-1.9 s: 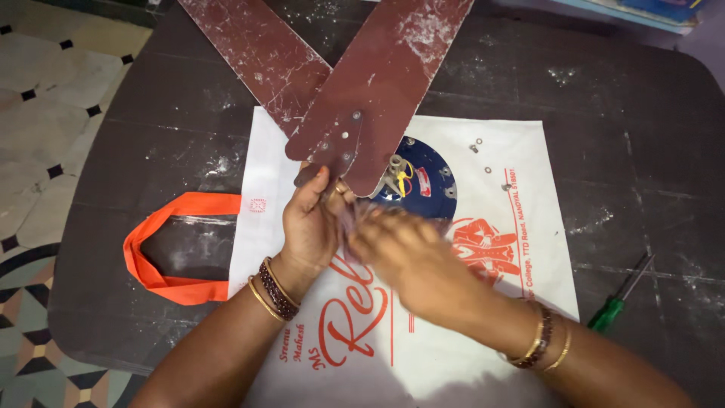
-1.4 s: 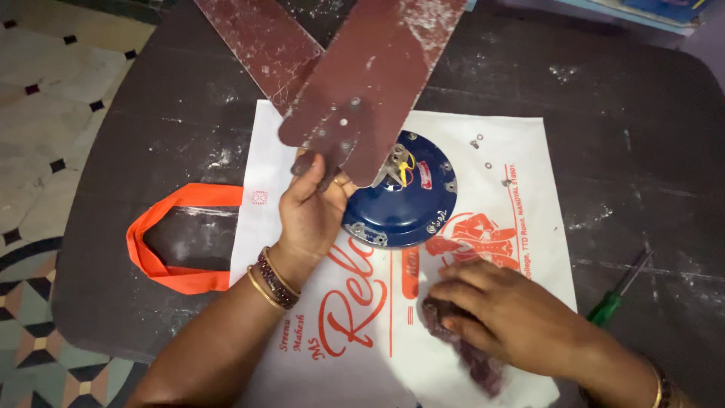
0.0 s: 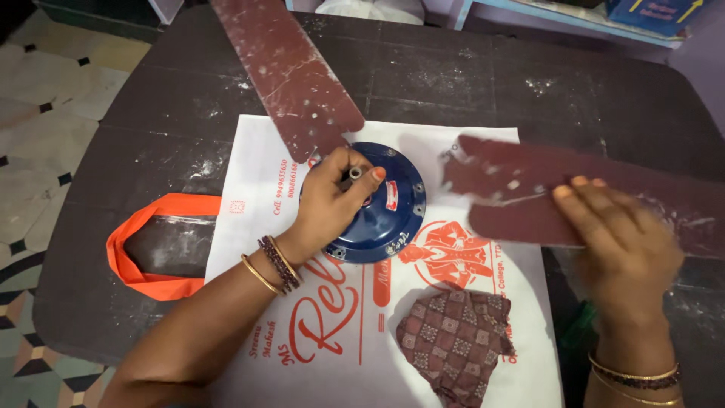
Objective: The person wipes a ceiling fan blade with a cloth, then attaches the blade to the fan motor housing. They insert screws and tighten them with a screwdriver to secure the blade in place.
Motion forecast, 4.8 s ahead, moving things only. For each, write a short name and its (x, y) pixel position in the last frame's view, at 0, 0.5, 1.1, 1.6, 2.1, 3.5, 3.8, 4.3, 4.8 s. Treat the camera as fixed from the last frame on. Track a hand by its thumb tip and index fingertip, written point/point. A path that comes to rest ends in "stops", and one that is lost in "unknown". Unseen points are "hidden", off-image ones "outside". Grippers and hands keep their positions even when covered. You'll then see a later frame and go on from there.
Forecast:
maroon fan blade: (595, 198) (572, 195) (553, 192) (560, 215) (559, 248) (554, 250) (554, 249) (559, 248) (525, 217)
blue fan motor with attached blade: (369, 204) (358, 215) (345, 205) (352, 195) (352, 188) (349, 194) (349, 194) (347, 197) (340, 198)
small metal screw: (480, 185) (480, 185) (480, 185) (480, 185) (480, 185) (460, 144) (454, 146) stops
left hand: (380, 175)/(367, 176) (362, 173)/(350, 185) (360, 170)/(341, 156) (409, 249)/(429, 216) (397, 244)/(416, 223) (405, 248)/(414, 223) (403, 250)/(414, 225) (395, 259)/(423, 230) (307, 184)/(330, 171)
right hand: (576, 199)/(562, 190) (563, 203)/(535, 189) (538, 208)/(509, 188) (541, 240)/(497, 202) (503, 269)/(491, 222) (460, 145)/(463, 140) (471, 159)/(478, 158) (465, 180)/(473, 175) (450, 164)/(459, 158)

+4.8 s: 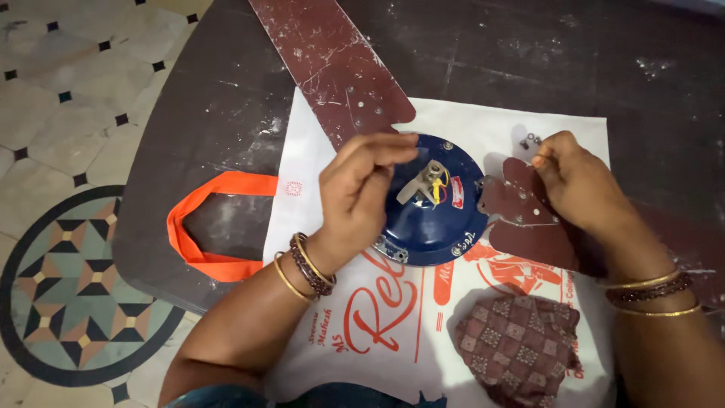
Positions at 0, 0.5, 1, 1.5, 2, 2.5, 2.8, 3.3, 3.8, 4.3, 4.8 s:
maroon fan blade: (617, 232) (646, 241) (652, 239) (654, 231) (646, 225) (644, 225) (641, 226) (644, 224) (651, 227) (650, 237) (644, 240)
blue fan motor with attached blade: (428, 201) (419, 192) (420, 190) stops
small metal washer: (536, 161) (530, 163) (529, 160) (534, 151) (487, 176) (486, 180) (485, 181) (497, 186) (493, 186) (489, 186) (486, 187)
left hand: (386, 175)/(416, 165) (460, 265)/(497, 229) (458, 264)/(495, 238) (455, 266)/(501, 238) (460, 265)/(502, 239) (460, 266)/(501, 238) (458, 266)/(501, 238) (457, 263)/(502, 238) (459, 264)/(498, 234) (457, 266)/(490, 236) (458, 263)/(489, 236)
right hand: (534, 158)/(546, 152) (531, 160)/(539, 157) (528, 160)/(535, 156) (538, 153)/(542, 147) (493, 176)/(491, 171) (497, 183)/(486, 172) (502, 186)/(486, 176) (505, 193)/(500, 179) (512, 250)/(506, 184) (502, 236)/(514, 209) (495, 185)/(499, 176)

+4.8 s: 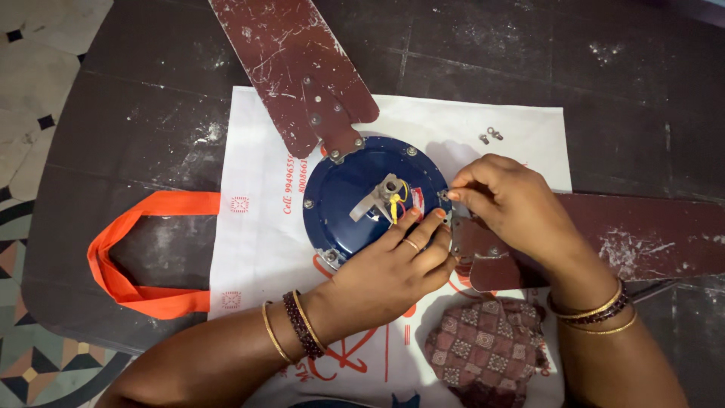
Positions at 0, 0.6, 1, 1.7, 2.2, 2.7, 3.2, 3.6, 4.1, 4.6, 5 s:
maroon fan blade: (598, 238) (597, 238) (616, 238) (631, 258) (631, 256) (635, 234) (621, 231) (618, 231) (618, 234) (620, 249) (636, 257)
blue fan motor with attached blade: (376, 202) (375, 202) (375, 205) (376, 218) (372, 216) (378, 207) stops
left hand: (421, 281)/(450, 251) (419, 281)/(449, 251) (421, 284)/(450, 253) (424, 288)/(437, 267) (423, 286)/(434, 266) (426, 280)/(436, 256) (424, 276)/(448, 238) stops
right hand: (452, 195)/(456, 185) (448, 194)/(453, 186) (485, 276)/(472, 196) (510, 303)/(496, 198) (523, 304)/(508, 210) (528, 280)/(511, 190) (511, 283)/(487, 194) (509, 281)/(483, 195) (510, 282)/(483, 195) (520, 162)/(509, 136) (484, 146)/(485, 140)

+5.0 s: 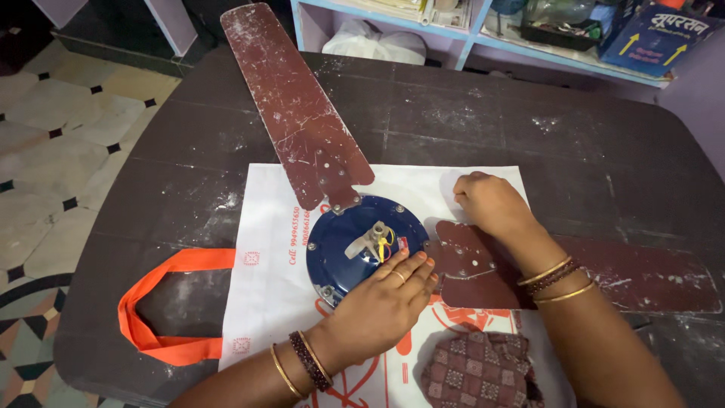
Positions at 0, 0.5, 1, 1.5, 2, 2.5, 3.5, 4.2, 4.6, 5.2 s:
maroon fan blade: (583, 274) (577, 273) (574, 272) (577, 275) (577, 274) (579, 277) (562, 272) (569, 276) (569, 276) (541, 244)
blue fan motor with attached blade: (367, 250) (365, 252) (364, 252) (363, 256) (366, 254) (366, 254) (367, 254) (367, 256) (368, 256) (340, 246)
green-handled screwdriver: (588, 339) (588, 339) (588, 339) (588, 339) (588, 339) (588, 339) (588, 339) (588, 339) (588, 339) (589, 306)
small metal screw: (457, 193) (428, 242) (424, 243) (421, 248) (424, 247) (429, 248) (425, 246) (425, 247) (425, 240) (425, 240)
left hand: (419, 307)/(431, 276) (417, 308)/(428, 278) (419, 307)/(426, 282) (418, 309)/(426, 280) (415, 308)/(426, 279) (415, 307)/(427, 280) (417, 310)/(426, 281) (420, 309)/(427, 282) (416, 311)/(427, 284) (393, 295)/(410, 261)
right hand: (458, 199)/(459, 194) (438, 245)/(429, 236) (436, 246)/(427, 238) (427, 248)/(424, 242) (433, 249)/(424, 239) (439, 248)/(432, 238) (447, 260)/(437, 247) (439, 254)/(425, 237) (449, 244)/(439, 230) (591, 325)/(548, 298)

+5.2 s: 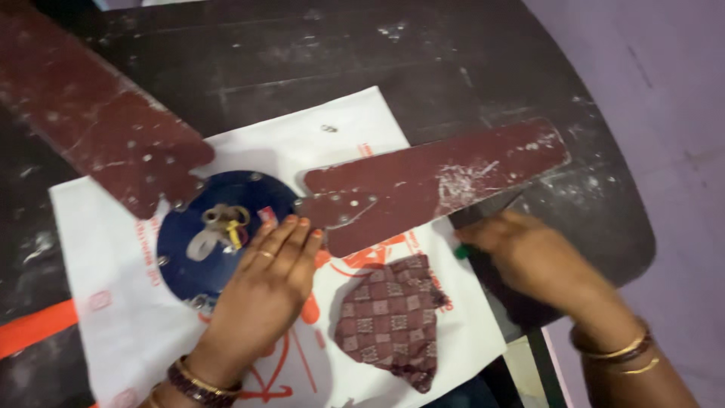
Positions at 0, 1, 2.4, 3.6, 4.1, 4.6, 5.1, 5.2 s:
maroon fan blade: (436, 184) (469, 204) stops
blue fan motor with attached blade: (227, 238) (267, 239) stops
green-handled screwdriver: (481, 236) (352, 163) (327, 176) (315, 182) (330, 180) (321, 182) (319, 175) (322, 173)
small metal screw: (298, 203) (313, 218) (303, 221) stops
left hand: (301, 274)/(312, 233) (333, 277)/(341, 244) stops
right hand: (498, 249)/(457, 233) (379, 146)/(378, 93) (358, 157)/(349, 105) (343, 175)/(335, 117) (340, 171)/(345, 123) (352, 173)/(339, 126) (339, 173)/(335, 116) (338, 166)/(337, 109)

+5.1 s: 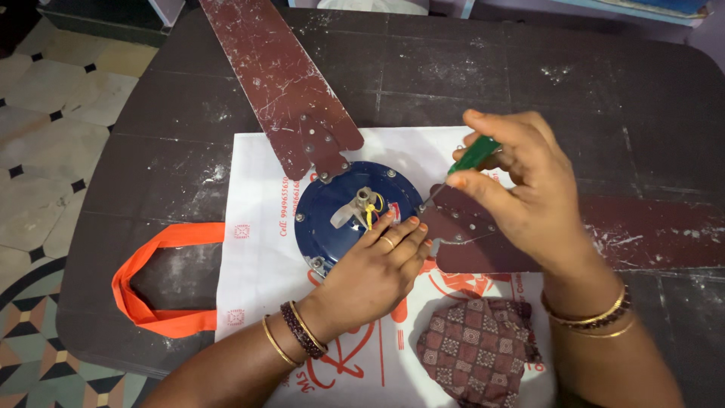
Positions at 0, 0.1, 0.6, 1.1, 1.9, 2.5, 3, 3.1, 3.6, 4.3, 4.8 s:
green-handled screwdriver: (459, 170) (460, 169) (459, 169) (461, 170) (459, 172) (460, 171) (461, 180) (463, 179) (464, 178) (520, 164) (476, 175)
right hand: (457, 173)/(472, 117) (456, 166)/(474, 111) (460, 170)/(478, 108) (460, 167)/(475, 115) (459, 166)/(477, 115) (482, 159)/(490, 128) (475, 170)/(508, 129) (469, 171)/(494, 128) (484, 159)/(480, 129) (565, 132)/(584, 107) (502, 158)/(511, 138)

